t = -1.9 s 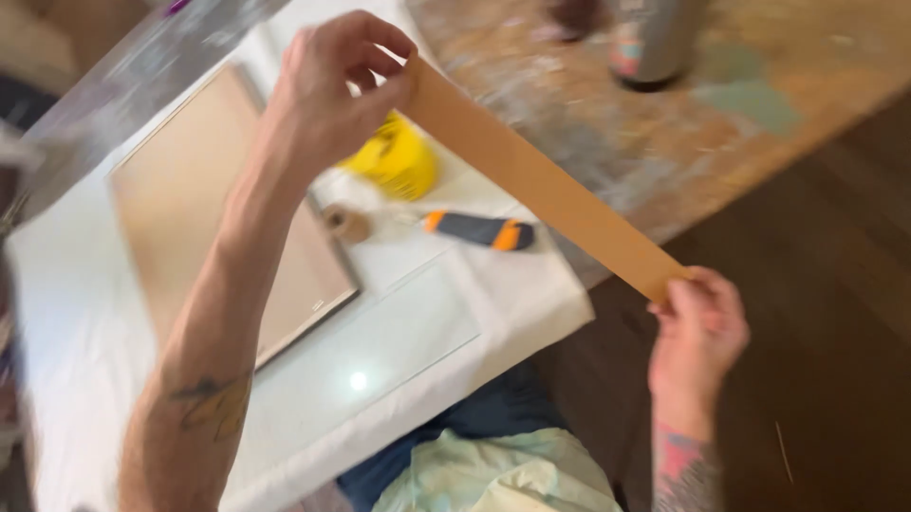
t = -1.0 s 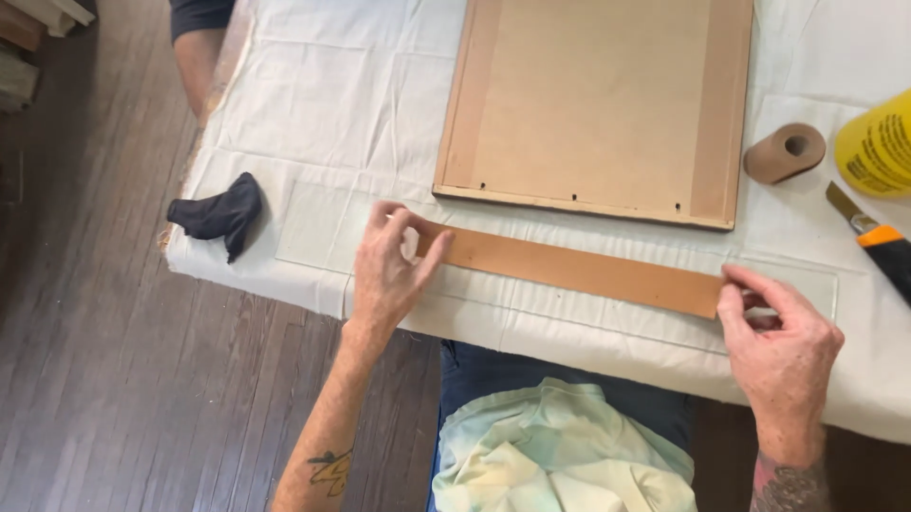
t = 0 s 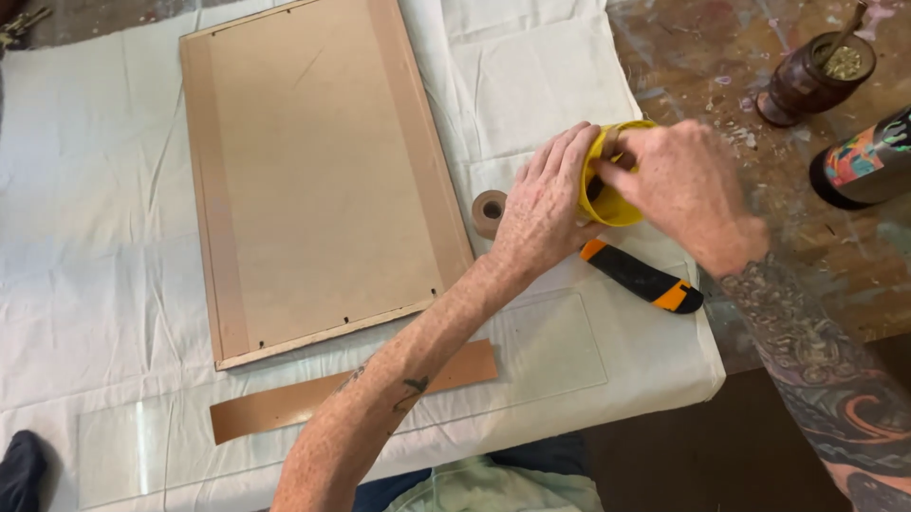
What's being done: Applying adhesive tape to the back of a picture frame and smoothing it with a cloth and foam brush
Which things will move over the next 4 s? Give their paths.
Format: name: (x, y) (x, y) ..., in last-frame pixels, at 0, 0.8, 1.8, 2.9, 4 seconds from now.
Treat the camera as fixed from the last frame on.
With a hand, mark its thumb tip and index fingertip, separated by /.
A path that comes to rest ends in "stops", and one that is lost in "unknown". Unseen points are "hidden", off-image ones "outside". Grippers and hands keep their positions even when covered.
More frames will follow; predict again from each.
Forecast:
brown paper tape strip: (344, 394) (344, 394) (368, 408) (349, 410) (363, 396)
foam brush with wooden handle: (604, 164) (628, 160) (570, 279) (288, 427) (319, 416)
yellow plastic cup: (612, 175) (617, 176) (472, 262) stops
left hand: (604, 228)/(595, 130) (611, 224)/(596, 136) (357, 494)/(321, 463) (243, 433)/(236, 432) (256, 426)/(245, 421)
right hand: (595, 165)/(619, 152) (619, 157)/(660, 142) (616, 267)/(597, 250) (297, 418)/(306, 407) (323, 410)/(330, 408)

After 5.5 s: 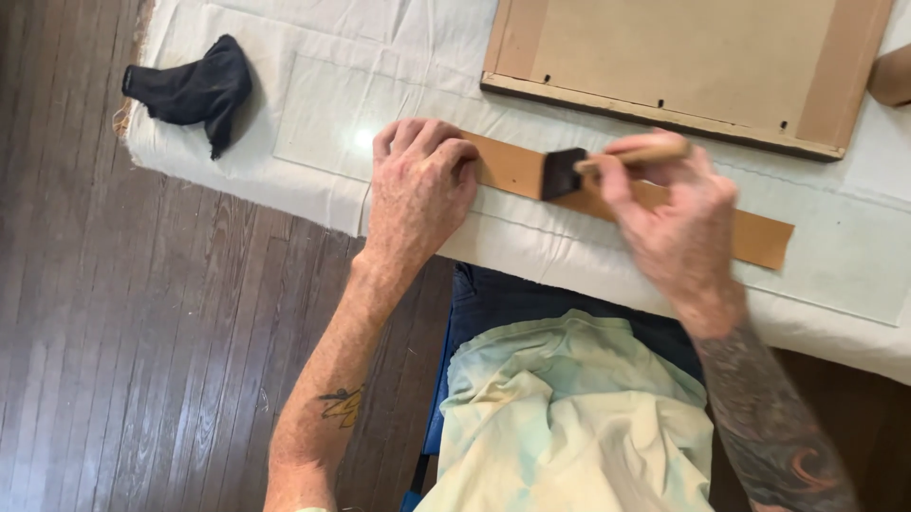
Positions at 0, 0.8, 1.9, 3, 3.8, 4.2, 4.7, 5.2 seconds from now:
brown paper tape strip: (605, 198) (610, 194) (597, 195) (602, 195) (620, 193) (638, 195) (635, 194) (644, 182)
foam brush with wooden handle: (605, 162) (748, 223) (500, 150) (493, 134) outside outside outside outside
roll of brown tape: (893, 77) (893, 77) (893, 77) (893, 77) (893, 77) (893, 77) (892, 64) outside
left hand: (464, 161)/(472, 160) (471, 162)/(476, 153) (669, 255)/(616, 215) (666, 254)/(619, 209) (596, 224)/(622, 199) (612, 210)/(632, 186) (616, 205)/(630, 184) (632, 196)/(632, 171)
right hand: (599, 163)/(608, 152) (763, 232)/(771, 219) (488, 156)/(523, 142) (477, 124)/(492, 110) outside outside outside (718, 251)/(808, 165)

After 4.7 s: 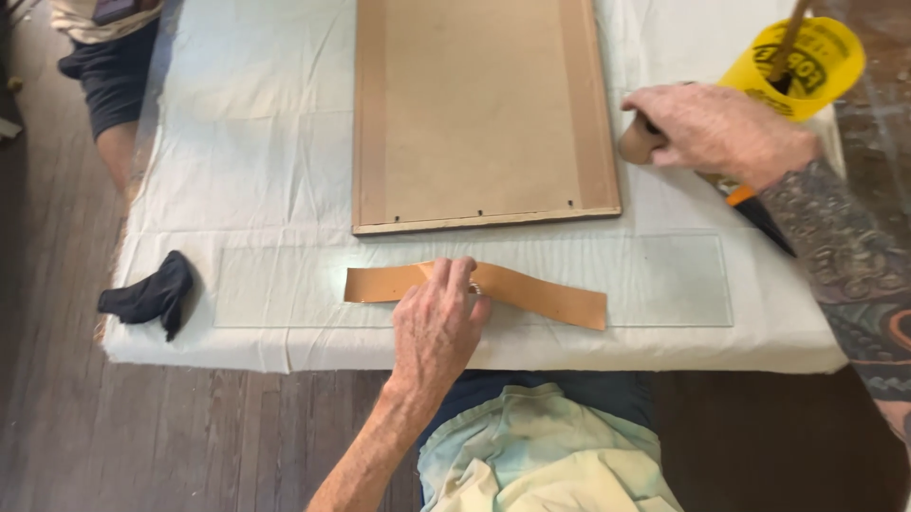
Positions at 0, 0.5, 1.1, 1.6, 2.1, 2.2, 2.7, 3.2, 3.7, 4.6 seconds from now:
brown paper tape strip: (478, 280) (478, 271) (483, 269) (483, 263) (490, 245) (506, 230) (488, 207) stops
roll of brown tape: (639, 139) (650, 118) stops
left hand: (470, 292)/(467, 275) (478, 282)/(462, 266) (479, 286)/(456, 263) (412, 274)/(374, 236) (356, 280)/(326, 230) (355, 265)/(333, 211) (368, 212)/(365, 174) (371, 215)/(371, 178) stops
right hand: (654, 161)/(631, 109) (532, 309)/(555, 234) (593, 282)/(609, 260) (593, 270)/(603, 259) unknown

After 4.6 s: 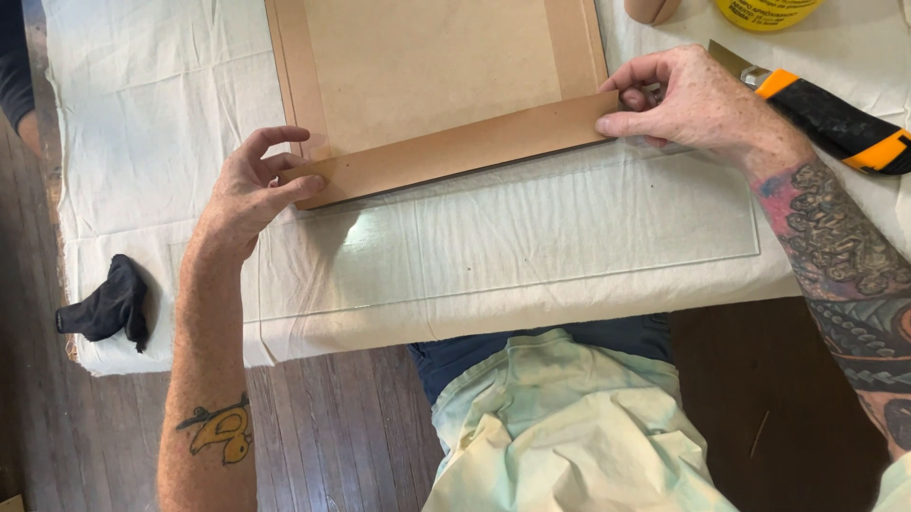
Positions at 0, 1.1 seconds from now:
right hand: (598, 129)/(598, 105) (616, 113)/(615, 71)

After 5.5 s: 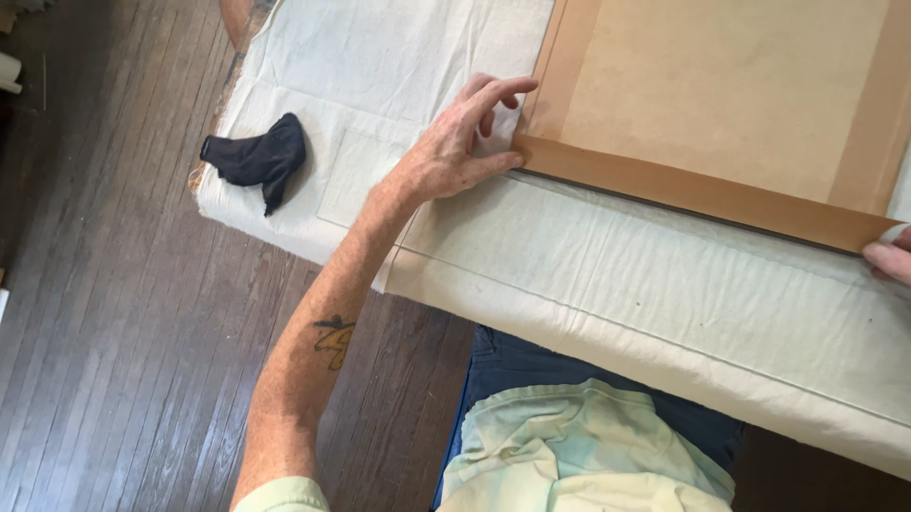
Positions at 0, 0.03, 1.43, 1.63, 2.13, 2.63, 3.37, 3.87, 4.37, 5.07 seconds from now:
black cloth: (260, 158) (260, 158) (260, 158) (260, 158) (260, 158) (260, 158) (260, 158) (260, 158) (260, 158) (493, 247)
left hand: (514, 161)/(532, 85) (515, 160)/(532, 84) (579, 183)/(586, 175) (582, 170)/(589, 183) (623, 191)/(614, 195) (578, 200)/(595, 180) (494, 226)/(468, 159) (684, 505)/(710, 439) (258, 352)/(264, 211) (452, 254)/(459, 227)
right hand: (864, 245)/(873, 264) (864, 245)/(873, 264) (672, 200)/(676, 195) (671, 200)/(673, 199) (670, 188)/(657, 188) (811, 258)/(820, 242) (818, 283)/(838, 253) (737, 360)/(736, 304) (484, 396)/(467, 359) (602, 354)/(575, 258)

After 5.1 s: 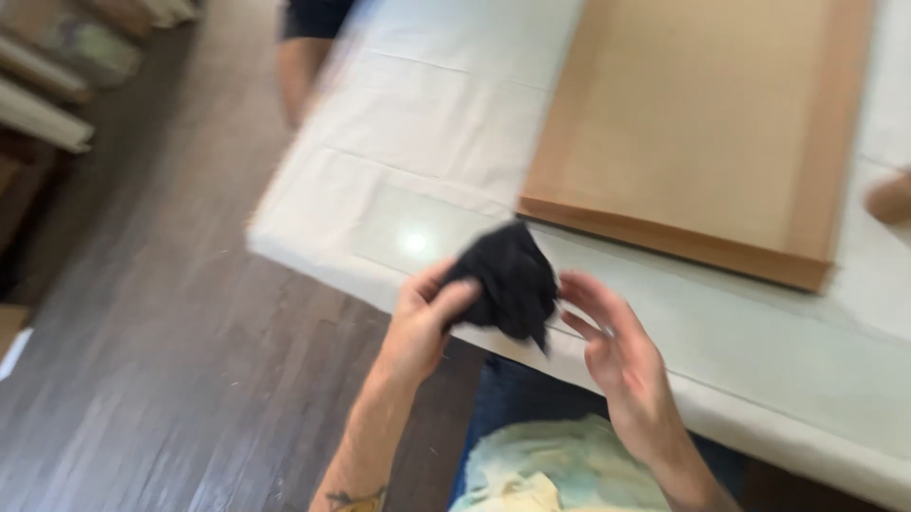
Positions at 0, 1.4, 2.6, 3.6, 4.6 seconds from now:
black cloth: (507, 282) (824, 292) (526, 211) (594, 223) (798, 290)
left hand: (472, 285)/(478, 264) (699, 420)/(706, 417) (600, 390)/(612, 381) (656, 429)/(667, 422) (696, 439)/(705, 432)
right hand: (596, 351)/(575, 285) (823, 303)/(820, 276) (536, 213)/(526, 201) (599, 229)/(593, 220) (796, 290)/(802, 275)

